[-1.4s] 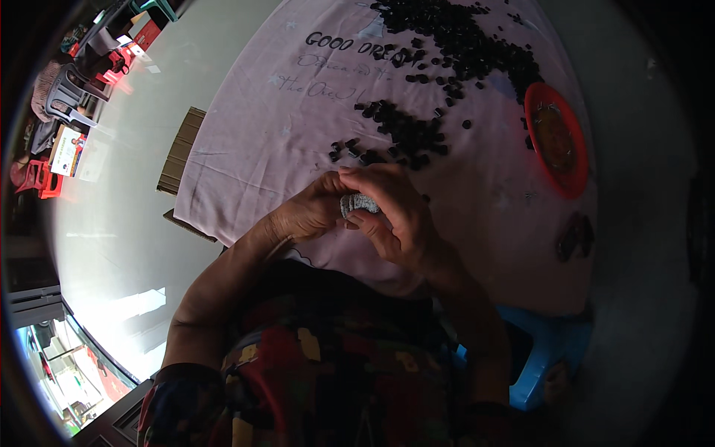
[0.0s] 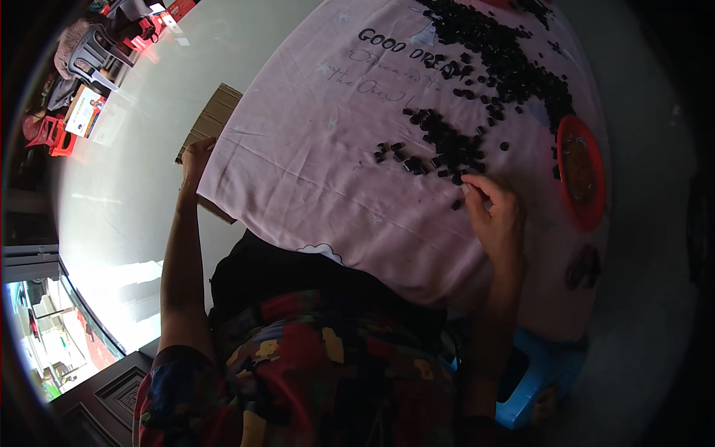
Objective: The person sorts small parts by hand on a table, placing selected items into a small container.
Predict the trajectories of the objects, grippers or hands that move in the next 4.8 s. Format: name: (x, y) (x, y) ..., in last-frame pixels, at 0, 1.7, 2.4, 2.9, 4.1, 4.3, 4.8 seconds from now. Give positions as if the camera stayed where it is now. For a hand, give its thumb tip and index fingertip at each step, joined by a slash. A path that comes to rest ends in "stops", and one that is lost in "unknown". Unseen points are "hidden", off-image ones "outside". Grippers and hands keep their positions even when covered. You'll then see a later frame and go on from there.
silver-grey thumb sleeve: hidden (410, 185) (411, 197) (408, 197) (393, 157) (407, 175) (422, 189)
small black plastic part: hidden (429, 182) (424, 195) (422, 194) (441, 195) (457, 181) (464, 178)
small black plastic cap: hidden hidden hidden hidden hidden (428, 172) (443, 183)
left hand: (215, 145)/(214, 140) (421, 187)/(428, 173) (419, 194)/(420, 185) (413, 193)/(410, 180) (405, 159)/(417, 145) (417, 170)/(427, 163) (431, 183)/(441, 178)
right hand: (469, 187)/(468, 175) (447, 189)/(441, 180) (438, 203)/(439, 196) (435, 204)/(434, 191) (448, 201)/(448, 190) (458, 190)/(457, 178) (468, 182)/(469, 171)

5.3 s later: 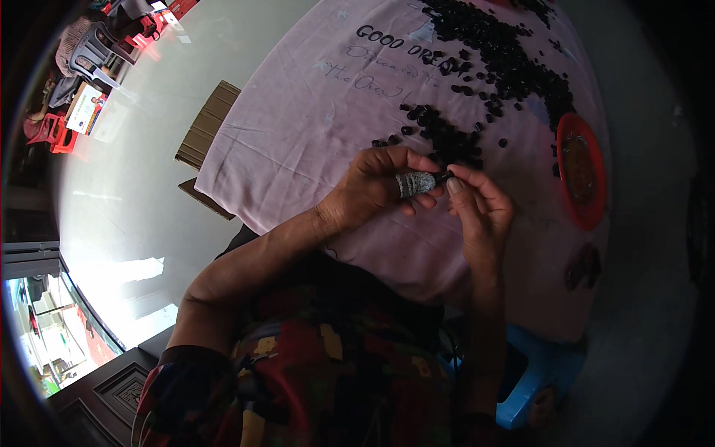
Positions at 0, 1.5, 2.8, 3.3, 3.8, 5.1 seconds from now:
silver-grey thumb sleeve: (416, 183) (398, 204) hidden hidden hidden hidden
left hand: (424, 177)/(436, 171) (393, 207)/(404, 206) (199, 116)/(202, 127) (396, 182)/(411, 176) (393, 173)/(408, 168) (392, 157)/(401, 147)
right hand: (451, 185)/(452, 170) (407, 217)/(424, 203) (510, 198)/(518, 195) (513, 196)/(516, 188) (511, 193)/(512, 184) (468, 191)/(463, 181)

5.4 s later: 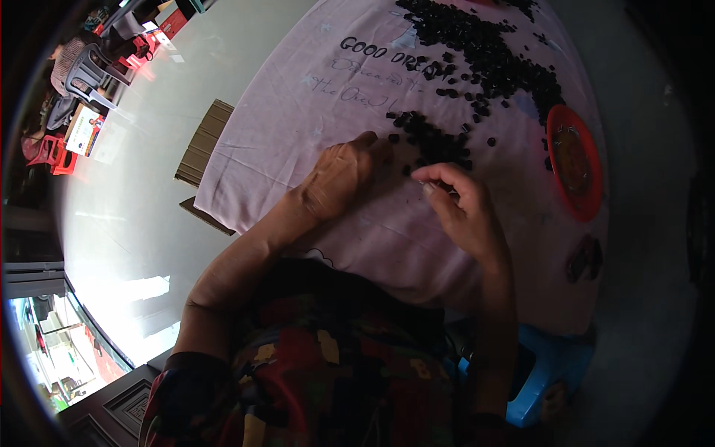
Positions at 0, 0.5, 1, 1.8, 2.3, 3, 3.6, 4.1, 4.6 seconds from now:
silver-grey thumb sleeve: hidden (386, 185) (385, 190) (379, 198) (381, 197) (378, 203) hidden hidden hidden
small black plastic part: hidden (407, 178) (407, 189) (399, 195) (403, 193) (400, 197) (413, 186) (432, 172) (433, 168)
left hand: (371, 166)/(383, 156) (398, 186)/(406, 178) (388, 196)/(404, 188) (385, 202)/(394, 190) (391, 201)/(394, 189) (387, 204)/(389, 193) (374, 160)/(377, 149) (381, 155)/(386, 142) (387, 162)/(388, 150)
right hand: (432, 187)/(421, 174) (421, 187)/(417, 177) (418, 196)/(421, 182) (410, 201)/(415, 189) (415, 200)/(419, 190) (412, 205)/(409, 181) (420, 194)/(410, 175) (433, 182)/(437, 169) (435, 173)/(437, 157)

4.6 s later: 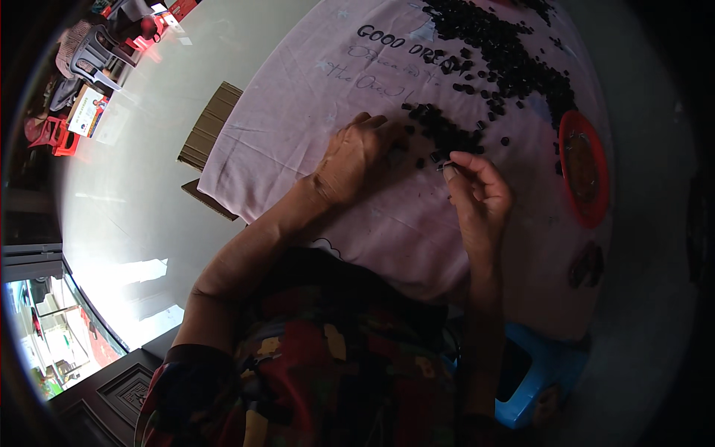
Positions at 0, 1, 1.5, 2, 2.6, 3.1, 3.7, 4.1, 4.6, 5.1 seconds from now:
silver-grey thumb sleeve: hidden (412, 184) (407, 185) (401, 203) (393, 215) (362, 175) (356, 150) (351, 134) (430, 183) (478, 183)
small black plastic part: (446, 164) (435, 175) hidden hidden hidden hidden hidden hidden hidden hidden
left hand: (401, 155)/(403, 143) (414, 186)/(428, 168) (409, 186)/(421, 178) (400, 202)/(403, 193) (393, 213)/(390, 210) (356, 176)/(367, 168) (201, 143)/(199, 137) (352, 132)/(355, 124) (437, 181)/(435, 160) (440, 199)/(446, 184)
right hand: (450, 170)/(453, 153) (441, 181)/(443, 165) (422, 198)/(428, 164) (405, 212)/(421, 199) (394, 224)/(412, 219) (414, 197)/(432, 177) (510, 182)/(512, 174) (506, 181)/(511, 172) (446, 187)/(450, 174) (483, 177)/(479, 174)

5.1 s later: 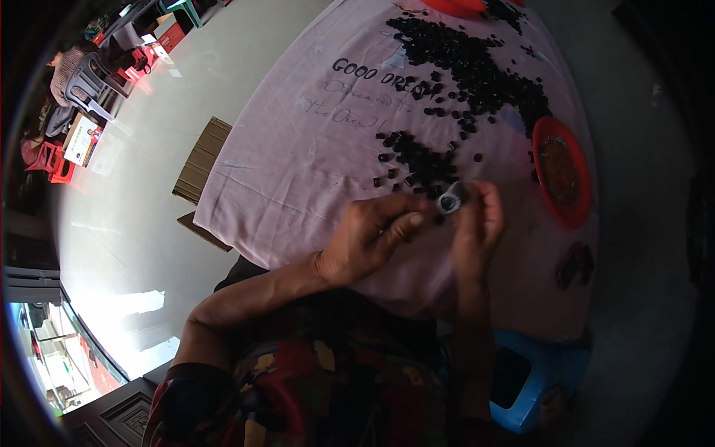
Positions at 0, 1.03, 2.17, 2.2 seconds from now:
left hand: (414, 219)/(420, 204) (410, 202)/(406, 192) (399, 205)/(400, 190) (404, 209)/(406, 193)
right hand: (454, 194)/(450, 191) (423, 218)/(425, 190) (410, 215)/(411, 192) (408, 217)/(408, 193)

